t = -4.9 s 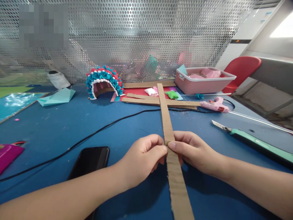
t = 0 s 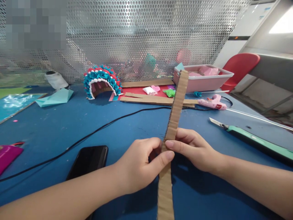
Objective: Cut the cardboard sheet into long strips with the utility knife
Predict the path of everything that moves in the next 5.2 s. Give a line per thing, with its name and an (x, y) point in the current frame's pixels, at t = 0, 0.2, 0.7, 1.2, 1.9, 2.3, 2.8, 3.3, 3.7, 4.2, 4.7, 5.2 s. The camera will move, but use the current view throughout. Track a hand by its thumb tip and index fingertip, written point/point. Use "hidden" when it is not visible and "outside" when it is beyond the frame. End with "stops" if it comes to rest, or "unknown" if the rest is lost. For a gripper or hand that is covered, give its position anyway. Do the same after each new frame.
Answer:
long brown cardboard strip: (166, 163) (168, 164) (168, 167) (174, 170) (175, 174) (175, 177) (175, 178) (169, 176) (170, 179) (169, 181) stops
left hand: (173, 153)/(160, 163) (173, 152)/(166, 164) (173, 156)/(171, 166) (172, 155)/(169, 169) (178, 159)/(166, 174) (176, 166)/(173, 180) (178, 160)/(167, 182) (164, 158)/(178, 166) (173, 160)/(164, 176) (174, 159)/(172, 171) (176, 161)/(173, 171) (174, 160)/(162, 174)
right hand: (166, 143)/(166, 150) (167, 142)/(172, 151) (164, 142)/(168, 148) (165, 145)/(169, 154) (165, 153)/(173, 163) (166, 152)/(171, 155) (164, 152)/(172, 158) (165, 140)/(170, 150) (166, 140)/(171, 150) (164, 142)/(169, 152) (165, 140)/(178, 155) (166, 133)/(175, 147)

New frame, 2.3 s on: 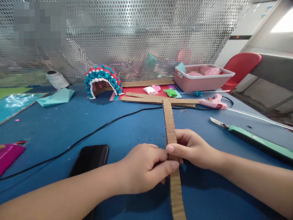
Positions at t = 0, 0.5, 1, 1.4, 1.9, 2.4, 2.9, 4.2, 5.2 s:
long brown cardboard strip: (175, 176) (176, 176) (170, 175) (170, 177) (170, 180) (172, 181) (171, 181) (168, 184) (169, 186)
left hand: (177, 165)/(173, 179) (178, 159)/(167, 181) (164, 157)/(178, 165) (173, 159)/(165, 175) (175, 158)/(173, 170) (176, 160)/(174, 170) (174, 159)/(162, 173) (172, 162)/(157, 174) (173, 165)/(155, 172)
right hand: (166, 150)/(171, 154) (165, 151)/(173, 157) (166, 139)/(171, 149) (166, 139)/(171, 149) (165, 141)/(169, 152) (166, 139)/(179, 154) (167, 133)/(175, 146) (169, 125)/(178, 137) (171, 122)/(183, 135)

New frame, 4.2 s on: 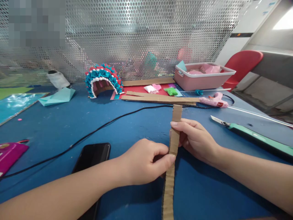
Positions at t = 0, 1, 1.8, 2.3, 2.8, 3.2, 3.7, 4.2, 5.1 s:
long brown cardboard strip: (169, 180) (170, 182) (169, 182) (169, 182) (169, 173) (166, 152) (189, 106) (195, 85) (174, 64)
left hand: (173, 159)/(159, 170) (174, 161)/(157, 169) (172, 161)/(155, 169) (172, 162)/(154, 168) (173, 146)/(174, 160) (167, 126)/(165, 142) (180, 165)/(173, 136) (172, 150)/(168, 136) (169, 138)/(170, 153)
right hand: (169, 122)/(179, 134) (172, 120)/(184, 132) (177, 117)/(185, 129) (181, 111)/(190, 127) (172, 125)/(178, 133) (163, 135)/(166, 130) (192, 97)/(198, 102) (174, 115)/(178, 122) (165, 131)/(154, 143)

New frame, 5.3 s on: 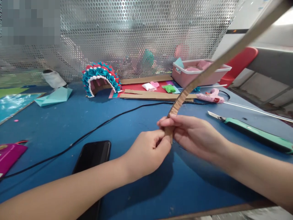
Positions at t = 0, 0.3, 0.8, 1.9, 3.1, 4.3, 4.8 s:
long brown cardboard strip: (206, 73) (186, 99) (173, 138) (170, 159) (190, 99) (175, 94) (189, 107)
left hand: (170, 137)/(166, 153) (177, 163)/(167, 172) (180, 146)/(161, 153) (176, 154)/(160, 169) (172, 146)/(169, 158) (167, 137)/(166, 146) (171, 160)/(161, 168)
right hand: (169, 117)/(167, 123) (183, 104)/(189, 101) (176, 110)/(180, 111) (215, 81)/(225, 78) (203, 85)/(191, 86) (168, 121)/(168, 124) unknown

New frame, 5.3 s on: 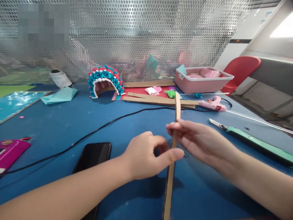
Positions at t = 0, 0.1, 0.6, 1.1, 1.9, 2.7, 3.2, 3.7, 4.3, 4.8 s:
long brown cardboard strip: (174, 145) (165, 153) (162, 159) (159, 150) (161, 121) (157, 121) (156, 120) (156, 120) (154, 112) (136, 111)
left hand: (179, 149)/(161, 158) (173, 147)/(159, 160) (168, 150)/(154, 161) (169, 148)/(148, 158) (135, 124)/(137, 125) (122, 116)/(123, 117) (126, 122)/(126, 122) (128, 125)/(128, 121) (121, 109)/(118, 108) (122, 105)/(121, 107)
right hand: (175, 120)/(178, 123) (169, 127)/(169, 135) (184, 110)/(192, 107) (216, 109)/(212, 106) (187, 118)/(181, 118) (199, 105)/(201, 107) (194, 111)/(190, 111) (189, 117)/(185, 114) (189, 114)/(190, 115) (177, 129)/(179, 130)

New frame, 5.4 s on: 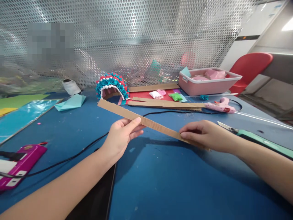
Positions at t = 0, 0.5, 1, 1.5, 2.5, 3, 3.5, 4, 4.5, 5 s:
long brown cardboard strip: (151, 124) (151, 112) (138, 118) (144, 128) (154, 124) (152, 124) (152, 124) (157, 127) (162, 129) (160, 131)
green and black utility knife: (263, 142) (263, 142) (263, 143) (263, 143) (198, 121) (198, 124) (208, 130) (210, 137) (191, 134) (193, 135)
left hand: (141, 119)/(143, 121) (127, 115)/(125, 116) (135, 119)/(134, 120) (139, 125)/(140, 120) (158, 127)/(157, 122) (157, 128)/(153, 125) (159, 129)/(154, 126) (164, 128)/(162, 129) (169, 133)/(166, 137) (169, 131)/(166, 137)
right hand: (179, 134)/(180, 139) (197, 106)/(194, 116) (190, 123)/(189, 127) (256, 146)/(255, 139) (192, 113)/(192, 116) (191, 117)/(188, 122) (201, 108)/(200, 128) (203, 120)/(194, 122) (189, 144)/(173, 134) (190, 143)/(172, 138)

